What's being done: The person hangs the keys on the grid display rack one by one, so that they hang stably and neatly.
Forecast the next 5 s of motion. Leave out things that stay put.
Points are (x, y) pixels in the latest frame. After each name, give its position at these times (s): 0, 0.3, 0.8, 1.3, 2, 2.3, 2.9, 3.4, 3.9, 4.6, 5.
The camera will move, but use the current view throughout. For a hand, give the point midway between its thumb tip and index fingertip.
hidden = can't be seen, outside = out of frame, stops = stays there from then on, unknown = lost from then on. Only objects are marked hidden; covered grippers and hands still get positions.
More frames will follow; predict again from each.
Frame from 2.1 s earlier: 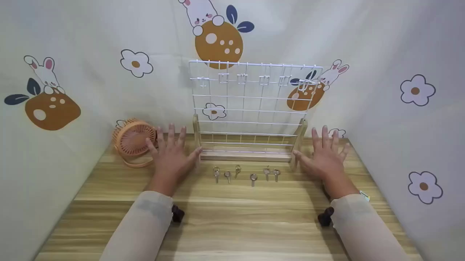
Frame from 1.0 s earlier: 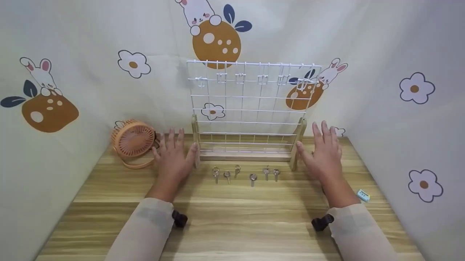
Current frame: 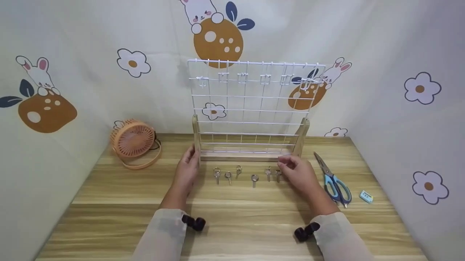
silver key with ring: (278, 175) (278, 175) (278, 176) (279, 180) (250, 154) (233, 126) (201, 89) stops
right hand: (276, 164) (278, 169) (276, 175) (277, 174) (248, 146) (229, 119) (196, 79) (201, 84) (249, 138) (266, 164) (266, 169)

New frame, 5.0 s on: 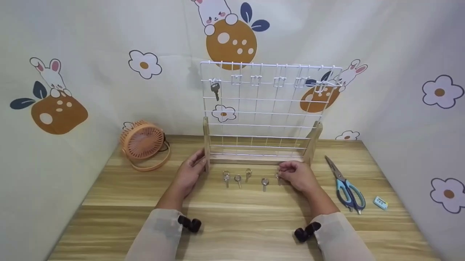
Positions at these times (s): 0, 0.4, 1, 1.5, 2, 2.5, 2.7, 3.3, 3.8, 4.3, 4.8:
silver key with ring: (278, 176) (278, 175) (262, 147) (245, 105) (237, 89) stops
right hand: (276, 173) (277, 170) (262, 144) (245, 99) (236, 82) (242, 91) (252, 108) (271, 153) (267, 166) (261, 181) (261, 183)

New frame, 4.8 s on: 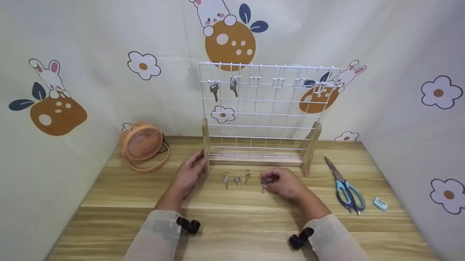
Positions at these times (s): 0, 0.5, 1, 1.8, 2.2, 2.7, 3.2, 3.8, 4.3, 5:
silver key with ring: (264, 184) (263, 185) (261, 167) (256, 101) (252, 90) stops
silver key with ring: (248, 175) (248, 175) (248, 175) (248, 175) (248, 175) (248, 175) (248, 175) (248, 175) (247, 175) (253, 165)
right hand: (261, 184) (265, 182) (262, 161) (259, 90) (256, 81) (259, 95) (253, 145) (245, 164) (245, 175) (250, 163)

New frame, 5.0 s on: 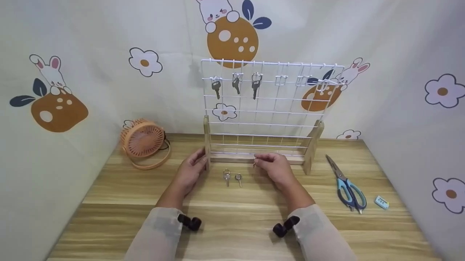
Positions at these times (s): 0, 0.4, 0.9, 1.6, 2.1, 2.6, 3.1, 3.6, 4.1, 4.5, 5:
silver key with ring: (254, 163) (262, 150) (281, 111) (282, 86) stops
silver key with ring: (238, 178) (238, 178) (238, 178) (238, 178) (238, 178) (238, 178) (238, 178) (238, 178) (239, 179) (241, 180) (256, 151)
right hand: (252, 161) (262, 145) (282, 107) (285, 80) (284, 79) (270, 107) (242, 152) (235, 171) (234, 179) (237, 173) (256, 144)

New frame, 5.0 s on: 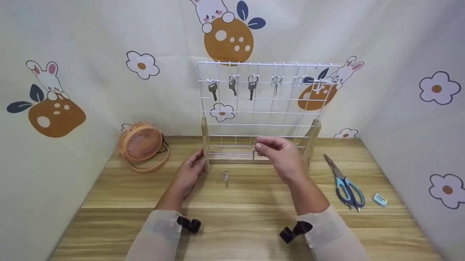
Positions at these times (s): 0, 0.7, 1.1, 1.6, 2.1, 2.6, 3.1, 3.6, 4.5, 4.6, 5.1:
silver key with ring: (254, 152) (301, 97) (299, 89) stops
silver key with ring: (226, 178) (226, 178) (226, 178) (226, 178) (226, 178) (226, 178) (226, 178) (226, 179) (229, 179) (233, 169) (277, 149)
right hand: (254, 145) (303, 86) (304, 78) (306, 77) (300, 85) (268, 127) (230, 159) (222, 172) (226, 171) (231, 167) (277, 145)

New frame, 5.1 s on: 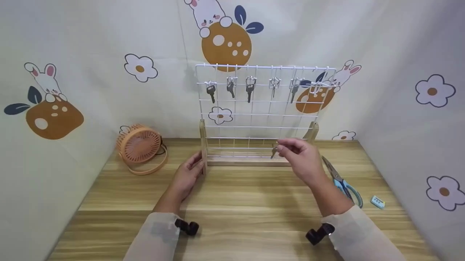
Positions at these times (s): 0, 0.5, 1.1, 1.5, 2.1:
silver key with ring: (275, 151) (314, 123) (327, 95) (319, 93) (319, 93)
right hand: (275, 147) (318, 115) (333, 90) (327, 103) (309, 136)

